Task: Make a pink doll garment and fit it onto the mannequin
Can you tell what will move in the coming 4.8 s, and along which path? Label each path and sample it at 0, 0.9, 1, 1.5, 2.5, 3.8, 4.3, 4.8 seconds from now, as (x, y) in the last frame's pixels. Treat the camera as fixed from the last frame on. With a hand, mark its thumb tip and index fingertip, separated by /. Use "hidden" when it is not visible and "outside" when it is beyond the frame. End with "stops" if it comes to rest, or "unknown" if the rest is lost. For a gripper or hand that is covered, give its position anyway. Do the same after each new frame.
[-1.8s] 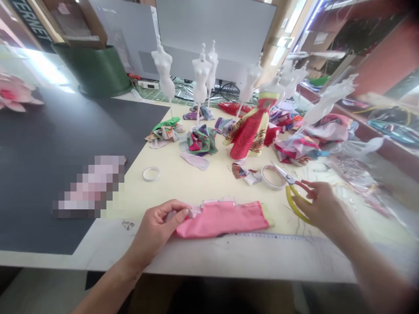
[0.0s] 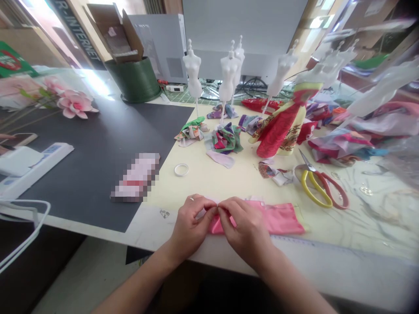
pink fabric garment piece: (261, 215) (261, 217) (260, 217) (262, 217) (260, 217) (250, 217) stops
left hand: (215, 208)/(217, 211) (216, 208)/(217, 214) (216, 209)/(217, 214) (218, 209)/(217, 217) (215, 210)/(217, 215) (202, 203)/(201, 211) stops
right hand: (224, 209)/(219, 215) (226, 209)/(222, 215) (226, 210)/(222, 215) (228, 211)/(223, 220) (224, 211)/(223, 217) (319, 259)/(317, 264) (286, 302)/(281, 309) (287, 285)/(269, 278)

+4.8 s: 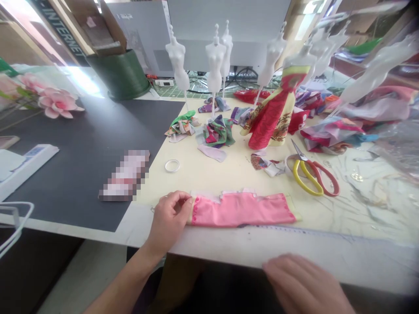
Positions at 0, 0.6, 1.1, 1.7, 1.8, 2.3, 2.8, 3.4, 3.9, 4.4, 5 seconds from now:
pink fabric garment piece: (241, 210) (240, 201) stops
left hand: (192, 200)/(192, 204) (190, 197)/(191, 201) (192, 197)/(189, 204) (192, 196)/(190, 203) (191, 196)/(190, 202) (191, 195)/(190, 199) (191, 194)/(190, 199) (191, 194)/(190, 199) (191, 193)/(190, 194) stops
right hand: (276, 274)/(258, 268) (231, 226)/(227, 234) (228, 206)/(226, 215) (221, 204)/(223, 211) (222, 203)/(223, 211) (223, 201)/(223, 208) (225, 201)/(223, 208) (225, 201)/(223, 208) (226, 201)/(222, 205) (225, 202)/(221, 203) (220, 212)/(216, 214)

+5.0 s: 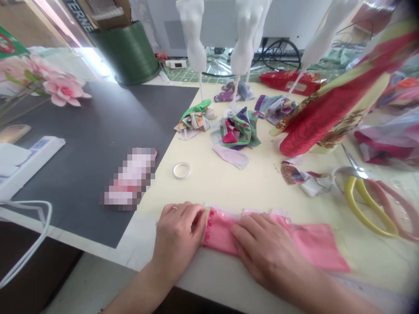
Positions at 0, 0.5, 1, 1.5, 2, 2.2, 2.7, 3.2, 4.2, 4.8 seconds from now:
pink fabric garment piece: (267, 233) (268, 233) (268, 234) (268, 235) (269, 235) (269, 236) (265, 243) (255, 249) (252, 251) (253, 252)
left hand: (204, 212)/(205, 216) (211, 233)/(220, 223) (210, 236)/(219, 222) (212, 236)/(219, 222) (214, 240)/(221, 224) (216, 244)/(222, 227) (218, 251)/(224, 232) (216, 252)/(222, 236) (215, 252)/(220, 237) (215, 250)/(217, 237)
right hand: (240, 241)/(235, 242) (240, 240)/(237, 244) (240, 240)/(233, 238) (236, 245)/(228, 237) (233, 242)/(225, 233) (234, 241)/(225, 233) (244, 222)/(239, 225) (237, 212)/(238, 222) (227, 212)/(224, 217) (221, 212)/(217, 217)

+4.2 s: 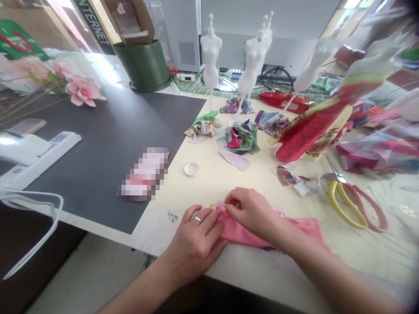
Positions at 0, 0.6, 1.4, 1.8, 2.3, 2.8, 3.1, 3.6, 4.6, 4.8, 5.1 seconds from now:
right hand: (232, 204)/(229, 209) (228, 204)/(224, 208) (227, 204)/(223, 208) (227, 206)/(223, 208) (225, 205)/(219, 209) (219, 214)/(221, 216) (218, 216)/(221, 217) (217, 217)/(220, 216) stops

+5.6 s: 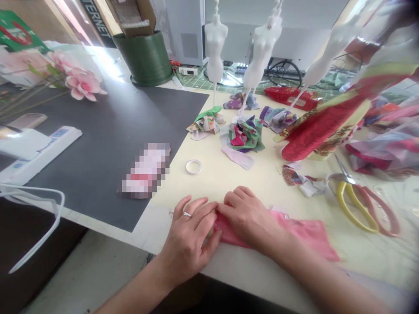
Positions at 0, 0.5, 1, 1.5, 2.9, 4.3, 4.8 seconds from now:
left hand: (215, 226)/(219, 216) (220, 226)/(217, 222) (221, 227)/(222, 214) (225, 242)/(227, 224) (228, 245)/(229, 230) (228, 241)/(230, 217) (234, 247)/(236, 223)
right hand: (223, 213)/(223, 215) (230, 210)/(224, 211) (236, 209)/(234, 213) (234, 208)/(233, 213) (233, 214)/(235, 220) (234, 217)/(233, 220) (241, 213)/(233, 212)

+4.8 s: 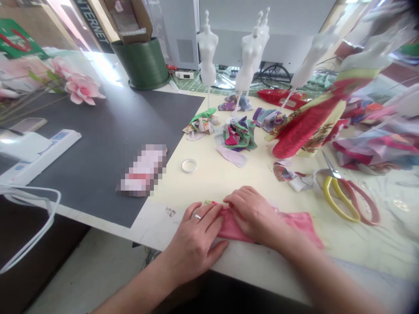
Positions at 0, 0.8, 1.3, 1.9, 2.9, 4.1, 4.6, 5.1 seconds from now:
pink fabric garment piece: (255, 228) (255, 227) (250, 226) (260, 226) (266, 235) (270, 237) (274, 242) (271, 240)
left hand: (226, 238)/(228, 216) (231, 240)/(228, 209) (231, 240)/(228, 212) (232, 244)/(236, 221) (225, 242)/(235, 239) (246, 216)/(248, 221) (249, 224)/(256, 227) (246, 232)/(256, 236)
right hand: (232, 207)/(226, 206) (236, 208)/(234, 216) (249, 209)/(242, 208) (296, 245)/(287, 235) (302, 262)/(292, 263) (296, 236)/(285, 232) (266, 225)/(257, 220) (271, 231)/(262, 235)

